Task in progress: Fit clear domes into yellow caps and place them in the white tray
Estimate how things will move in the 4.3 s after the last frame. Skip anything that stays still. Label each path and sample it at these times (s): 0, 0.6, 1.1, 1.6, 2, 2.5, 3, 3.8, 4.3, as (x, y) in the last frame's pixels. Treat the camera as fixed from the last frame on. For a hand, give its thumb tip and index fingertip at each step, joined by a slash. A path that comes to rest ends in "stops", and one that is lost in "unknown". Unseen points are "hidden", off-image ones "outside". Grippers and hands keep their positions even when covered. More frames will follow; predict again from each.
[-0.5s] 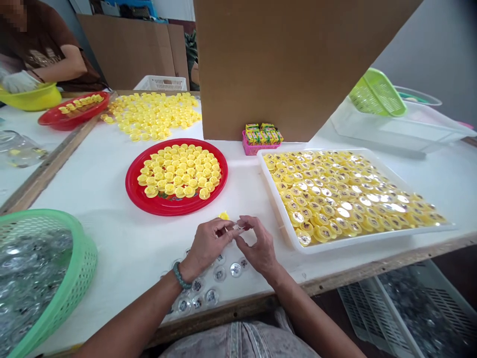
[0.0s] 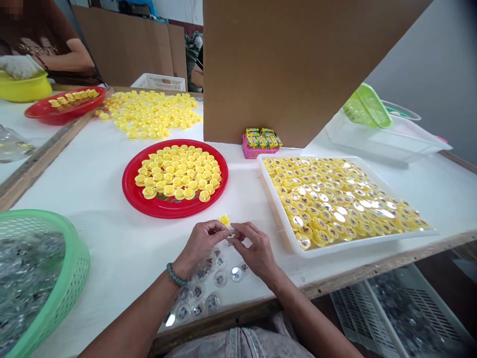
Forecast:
clear dome: (230, 233) (231, 230) (227, 234) (226, 228) (225, 229) (230, 228) (240, 227) (228, 222) (228, 223)
left hand: (232, 232)/(230, 234) (230, 231)/(232, 232) (227, 231)/(227, 228) (225, 225)/(224, 223) (225, 222)/(227, 226) (230, 223)/(229, 227) (226, 230)/(230, 220) (222, 222)/(231, 218) (221, 222)/(230, 221)
right hand: (232, 239)/(230, 228) (235, 229)/(234, 232) (232, 234)/(231, 237) (227, 232)/(226, 221) (230, 229)/(229, 228) (230, 234)/(229, 223) (237, 231)/(238, 222) (231, 224)/(226, 219) (232, 225)/(227, 221)

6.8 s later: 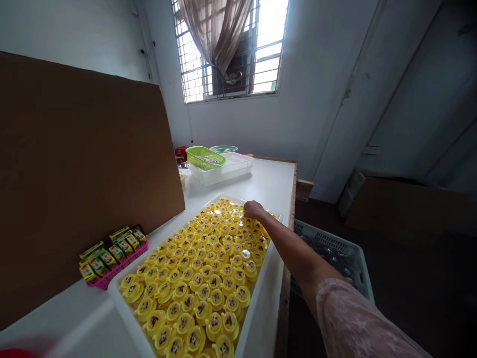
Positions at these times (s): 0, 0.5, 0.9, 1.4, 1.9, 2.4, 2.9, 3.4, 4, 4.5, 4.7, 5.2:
right hand: (244, 215)/(246, 212) (236, 207)/(236, 205) unknown

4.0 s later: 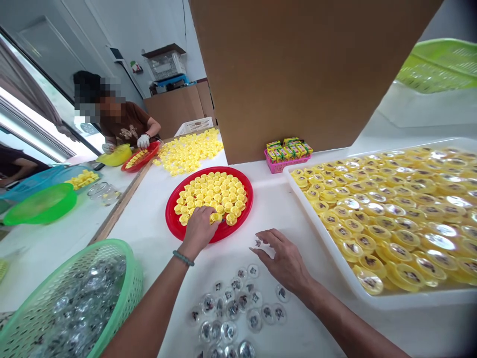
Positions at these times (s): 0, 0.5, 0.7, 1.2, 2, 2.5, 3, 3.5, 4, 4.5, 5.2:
yellow cap: (215, 217) (218, 218) (217, 217) (233, 226) (249, 249) (252, 250) (252, 251) (251, 250) (250, 253) (250, 247) (252, 239)
clear dome: (257, 243) (260, 242) (259, 241) (261, 239) (255, 250) (249, 250) (249, 250) (249, 248) (249, 251) (249, 246) (252, 238)
left hand: (218, 220)/(218, 214) (218, 220)/(216, 215) (219, 220)/(217, 216) (234, 229)/(233, 219) (248, 254)/(254, 241) (249, 249)/(257, 246) (250, 249)/(256, 246) (257, 248)/(256, 248) (255, 246)/(255, 251) (252, 247)/(250, 246) (249, 255)/(252, 252)
right hand: (257, 248)/(256, 239) (257, 248)/(257, 238) (257, 248)/(257, 238) (259, 247)/(256, 233) (259, 254)/(255, 245) (260, 252)/(251, 242) (258, 252)/(253, 243) (259, 252)/(252, 244) (256, 251)/(252, 245) (263, 248)/(255, 239) (257, 258)/(253, 262)

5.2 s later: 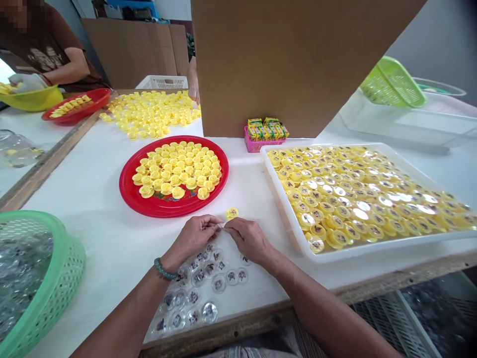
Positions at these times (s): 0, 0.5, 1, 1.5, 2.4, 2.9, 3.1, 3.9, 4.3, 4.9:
yellow cap: (203, 193) (203, 193) (203, 193) (204, 190) (221, 227) (226, 229) (227, 231) (226, 230) (229, 229) (239, 207)
clear dome: (221, 226) (225, 218) (221, 226) (230, 220) (230, 227) (226, 228) (226, 230) (226, 228) (229, 227) (239, 206)
left hand: (221, 227)/(224, 224) (224, 217)/(224, 217) (222, 226)/(219, 213) (207, 191)/(202, 188) (224, 231)/(226, 216) (228, 232)/(226, 214) (226, 232)/(224, 216) (224, 230)/(227, 220) (231, 229)/(228, 221) (214, 184)/(206, 183)
right hand: (228, 229)/(223, 233) (231, 219)/(228, 217) (224, 238)/(218, 226) (224, 227)/(225, 217) (232, 231)/(224, 221) (229, 231)/(220, 226) (228, 233)/(225, 231) (229, 234)/(231, 238) (230, 231)/(229, 230) (237, 222)/(230, 219)

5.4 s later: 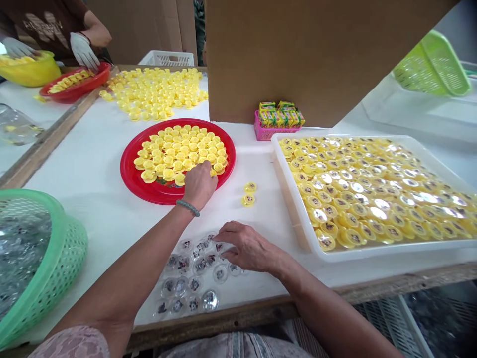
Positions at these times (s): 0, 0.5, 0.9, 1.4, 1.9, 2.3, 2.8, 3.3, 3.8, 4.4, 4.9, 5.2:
yellow cap: (212, 173) (227, 209) (228, 211) (233, 211) (230, 216) (231, 213) (230, 213) (233, 216) (233, 216) (235, 209) (237, 204) (237, 204)
clear dome: (219, 246) (228, 238) (239, 215) (235, 212) (230, 215) (232, 212) (231, 212) (233, 215) (233, 214) (236, 208) (237, 203) (237, 203)
yellow cap: hidden hidden hidden hidden hidden hidden hidden hidden hidden (210, 169) (212, 173) (222, 207)
left hand: (211, 174)/(210, 169) (227, 213)/(231, 203) (225, 210)/(231, 203) (235, 211)/(234, 211) (233, 206)/(228, 213) (234, 206)/(230, 212) (222, 215)/(232, 209) (226, 213)/(236, 211) (238, 211)/(230, 208) (213, 172)/(214, 166) (214, 176)/(217, 167) (223, 209)/(229, 199)
right hand: (226, 251)/(212, 244) (228, 244)/(230, 245) (240, 211)/(241, 214) (238, 211)/(236, 214) (234, 219)/(231, 205) (233, 218)/(230, 206) (237, 217)/(232, 209) (236, 218)/(233, 215) (237, 218)/(235, 216) (236, 214)/(234, 203) (229, 227)/(223, 219) (216, 245)/(203, 244)

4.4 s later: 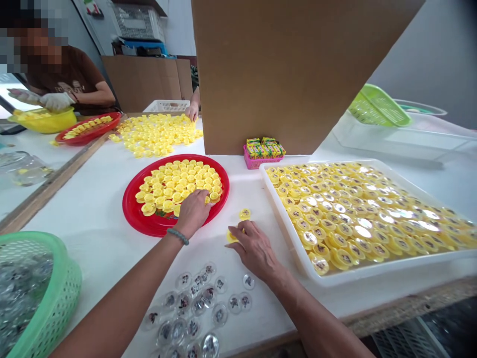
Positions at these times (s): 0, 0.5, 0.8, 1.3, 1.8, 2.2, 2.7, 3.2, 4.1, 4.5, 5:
yellow cap: (206, 199) (208, 203) (218, 235) (219, 241) (219, 241) (219, 241) (219, 241) (219, 241) (219, 241) (219, 242) (223, 249)
clear dome: hidden hidden hidden (217, 264) (217, 258) (219, 255) (221, 250) (218, 262) (223, 254) (233, 245) (240, 242)
left hand: (209, 202)/(210, 196) (210, 206)/(212, 197) (220, 238)/(224, 227) (213, 242)/(216, 243) (219, 256)/(218, 258) (217, 252)/(222, 253) (219, 250)/(221, 254) (221, 258)/(216, 266) (224, 254)/(218, 255) (219, 247)/(218, 228) (222, 253)/(226, 244)
right hand: (232, 242)/(229, 231) (226, 256)/(220, 248) (214, 277)/(201, 277) (217, 275)/(208, 256) (217, 260)/(222, 257) (221, 254)/(228, 253) (224, 243)/(226, 249) (221, 273)/(213, 257) (221, 263)/(220, 251) (227, 255)/(228, 242) (235, 249)/(232, 237)

